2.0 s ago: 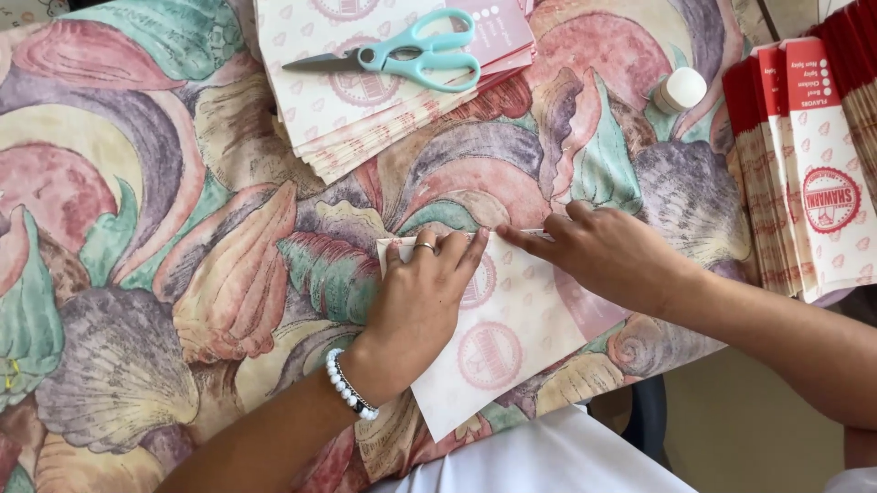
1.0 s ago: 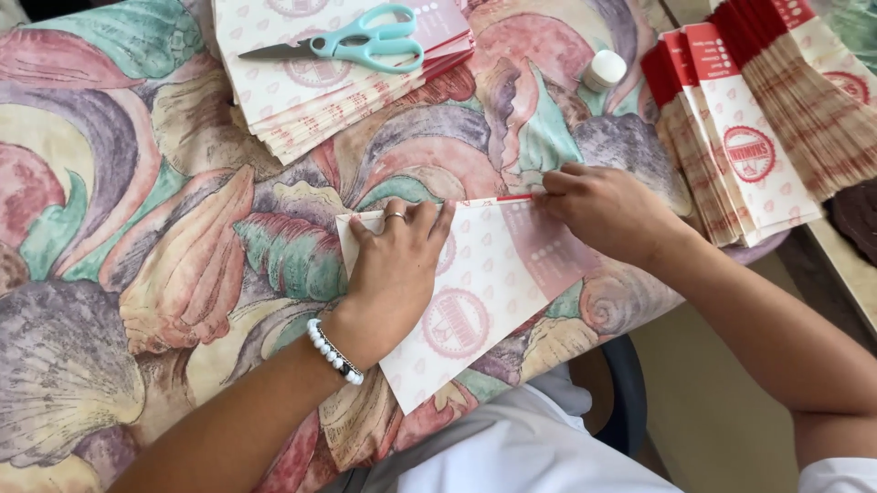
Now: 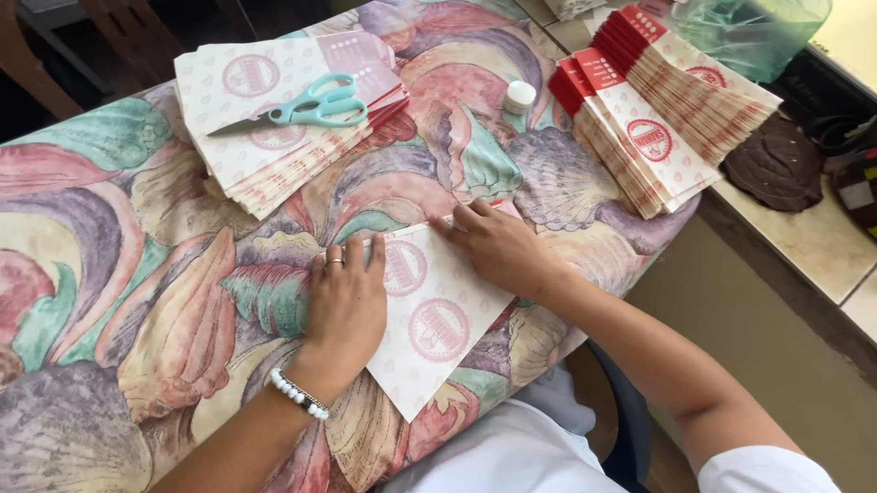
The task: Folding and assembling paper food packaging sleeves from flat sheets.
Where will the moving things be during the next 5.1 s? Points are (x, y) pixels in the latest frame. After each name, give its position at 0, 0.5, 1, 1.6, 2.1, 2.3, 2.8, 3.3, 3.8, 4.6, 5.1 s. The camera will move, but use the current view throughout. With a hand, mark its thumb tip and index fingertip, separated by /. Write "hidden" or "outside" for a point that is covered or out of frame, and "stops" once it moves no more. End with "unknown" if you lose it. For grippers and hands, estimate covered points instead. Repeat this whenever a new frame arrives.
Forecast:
red and white printed paper sleeve: (432, 290) (431, 298) (433, 298) (436, 296) (434, 293) (434, 294) (439, 267) (465, 199) (441, 216) (454, 263) (427, 254)
left hand: (365, 277)/(376, 240) (394, 281)/(386, 239) (397, 283)/(393, 239) (401, 285)/(397, 239) (397, 288)/(389, 237) (402, 273)/(392, 237) (415, 248)/(396, 235) (387, 254)/(393, 255) (379, 260)/(387, 258) (366, 266)/(363, 246) (342, 256)/(348, 247)
right hand: (474, 244)/(439, 227) (430, 249)/(418, 243) (473, 237)/(460, 234) (445, 245)/(411, 236) (477, 236)/(444, 228) (476, 233)/(432, 226) (471, 230)/(477, 229) (506, 239)/(525, 123) (464, 226)/(469, 209) (437, 237)/(411, 222) (413, 319)/(403, 317)

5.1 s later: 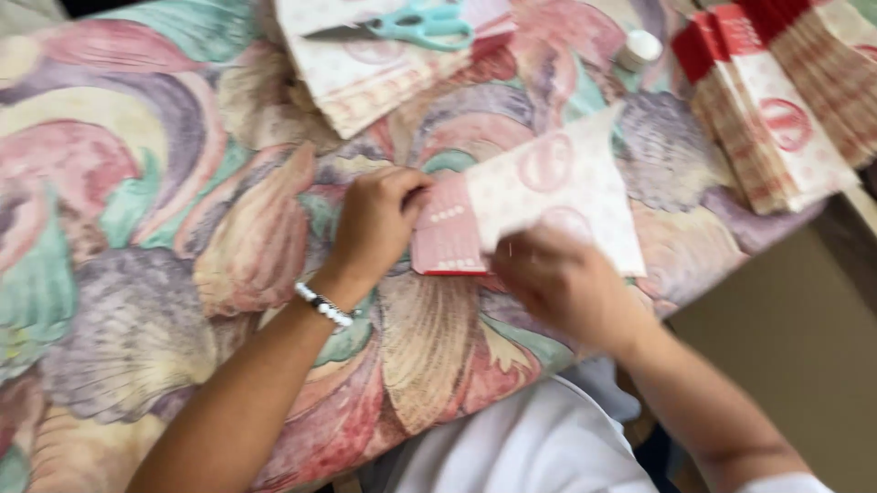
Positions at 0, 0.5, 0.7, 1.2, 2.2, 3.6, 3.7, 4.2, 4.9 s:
red and white printed paper sleeve: (523, 205) (532, 225) (545, 237) (537, 234) (543, 232) (550, 227) (551, 227) (533, 234) (542, 238)
left hand: (426, 193)/(434, 184) (426, 232)/(442, 224) (433, 269)/(449, 262) (434, 273)/(442, 270) (430, 273)/(439, 265) (427, 272)/(445, 268) (426, 273)/(444, 268) (418, 278)/(483, 267) (457, 273)/(486, 270)
right hand: (501, 271)/(490, 267) (459, 297)/(453, 279) (464, 306)/(456, 285) (488, 273)/(479, 271) (534, 270)/(530, 272) (475, 251)/(464, 226) (483, 240)/(470, 225) (593, 214)/(594, 194) (618, 279)/(599, 267)

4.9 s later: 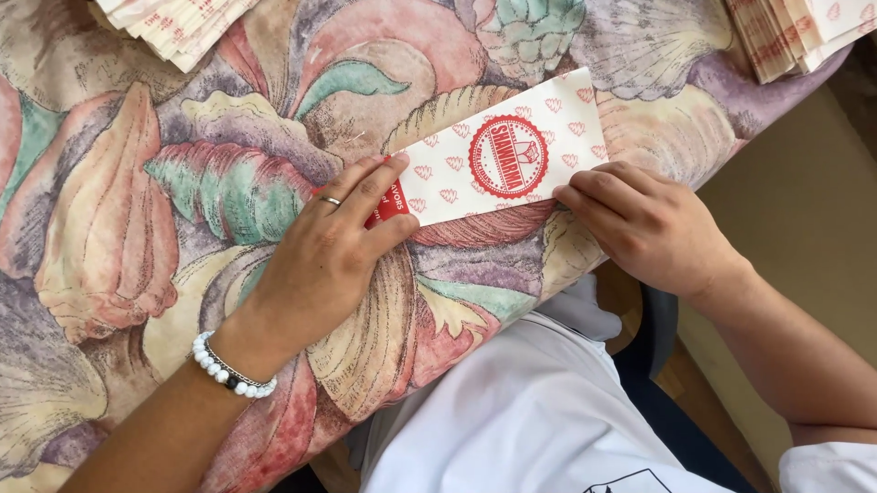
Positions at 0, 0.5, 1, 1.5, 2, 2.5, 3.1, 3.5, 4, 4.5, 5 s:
red and white printed paper sleeve: (480, 164) (473, 163) (477, 169) (475, 163) (462, 168) (469, 171) (468, 174) (464, 174) (466, 169) (548, 129) outside
left hand: (375, 230)/(412, 220) (389, 231)/(421, 223) (382, 236)/(455, 214) (369, 232)/(431, 221) (336, 248)/(412, 228) (333, 253)/(419, 216) (344, 255)/(405, 209) (384, 191)/(378, 139) (375, 183)/(371, 174) (403, 120)/(379, 129) (185, 5)/outside
right hand: (583, 202)/(560, 190) (515, 197)/(477, 151) (582, 109)/(548, 96) (572, 208)/(554, 189) (487, 212)/(453, 158) (588, 96)/(563, 79) (536, 104)/(549, 81) (532, 112)/(551, 99) (604, 79)/(623, 63) (692, 84)/(681, 76) outside

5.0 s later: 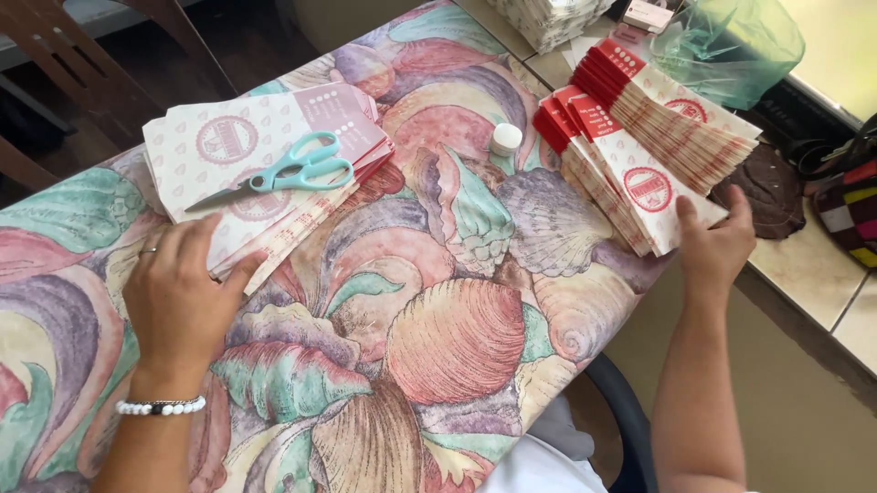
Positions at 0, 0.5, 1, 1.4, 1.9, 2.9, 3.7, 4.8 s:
white and pink printed paper sheet: (260, 159) (260, 159) (273, 151) (270, 155) (265, 159) (253, 129) (352, 254) (344, 236)
light blue scissors: (273, 178) (273, 178) (273, 178) (273, 178) (268, 179) (240, 191) stops
left hand: (263, 259)/(215, 215) (245, 239)/(238, 238) (221, 236)/(211, 229) (222, 239)/(183, 218) (210, 227)/(203, 230) (175, 165)/(170, 173) (270, 307)/(280, 335) (257, 312)/(257, 323)
right hand: (683, 196)/(732, 188) (454, 170)/(464, 138) (241, 225)/(238, 222) (250, 226)/(244, 209) (285, 197)/(265, 166) (231, 182)/(230, 87) (398, 237)/(421, 158) (407, 238)/(414, 216)

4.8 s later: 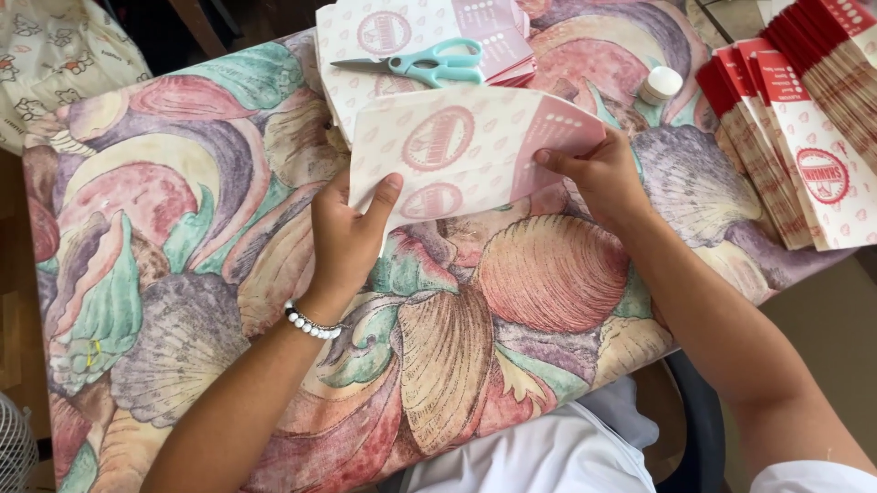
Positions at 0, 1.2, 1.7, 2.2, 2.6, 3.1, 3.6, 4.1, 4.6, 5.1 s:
white and pink printed paper sheet: (466, 153) (471, 152) (444, 157) (496, 277) (486, 275) (485, 273) (482, 271) (481, 274) (483, 274) (495, 278)
left hand: (403, 168)/(397, 182) (391, 168)/(401, 179) (389, 188)/(398, 200) (397, 275)/(400, 242) (410, 212)/(415, 203) (400, 208)/(408, 213) (400, 211)/(404, 217) (397, 210)/(398, 221) (375, 213)/(372, 219) (407, 244)/(428, 213)
right hand: (532, 162)/(546, 141) (522, 169)/(537, 144) (449, 97)/(453, 81) (451, 189)/(446, 188) (443, 205)/(434, 200) (453, 206)/(453, 209) (451, 209)/(455, 215) (459, 210)/(442, 218) (463, 214)/(433, 218) (518, 201)/(513, 213)

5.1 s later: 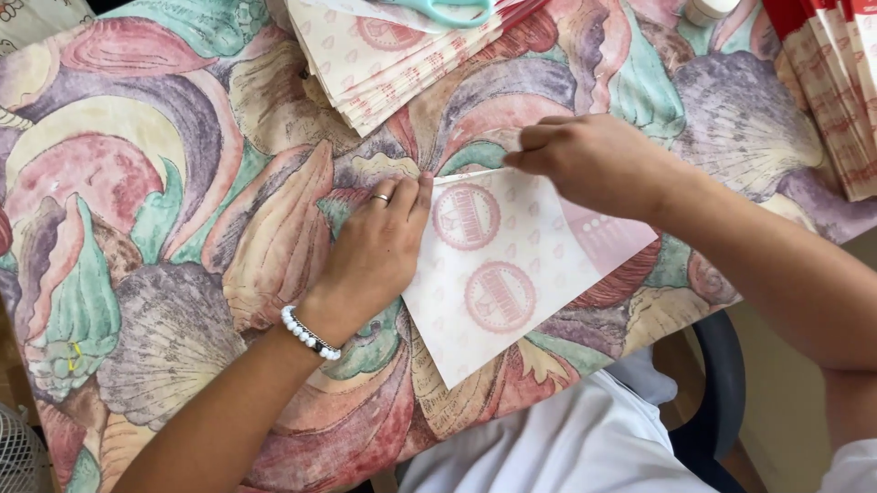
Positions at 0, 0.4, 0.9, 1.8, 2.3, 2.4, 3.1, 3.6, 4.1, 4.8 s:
left hand: (407, 219)/(429, 181) (410, 221)/(441, 179) (418, 224)/(456, 182) (457, 213)/(479, 185) (481, 217)/(509, 171) (483, 218)/(508, 171) (492, 219)/(532, 170) (493, 219)/(520, 171) (465, 216)/(466, 181) (484, 235)/(476, 178)
right hand: (535, 161)/(528, 175) (580, 162)/(567, 162) (583, 177)/(549, 175) (592, 173)/(577, 175) (610, 172)/(595, 177) (618, 171)/(611, 176) (593, 191)/(573, 182) (591, 199)/(537, 169) (578, 196)/(577, 189) (584, 198)/(539, 166)

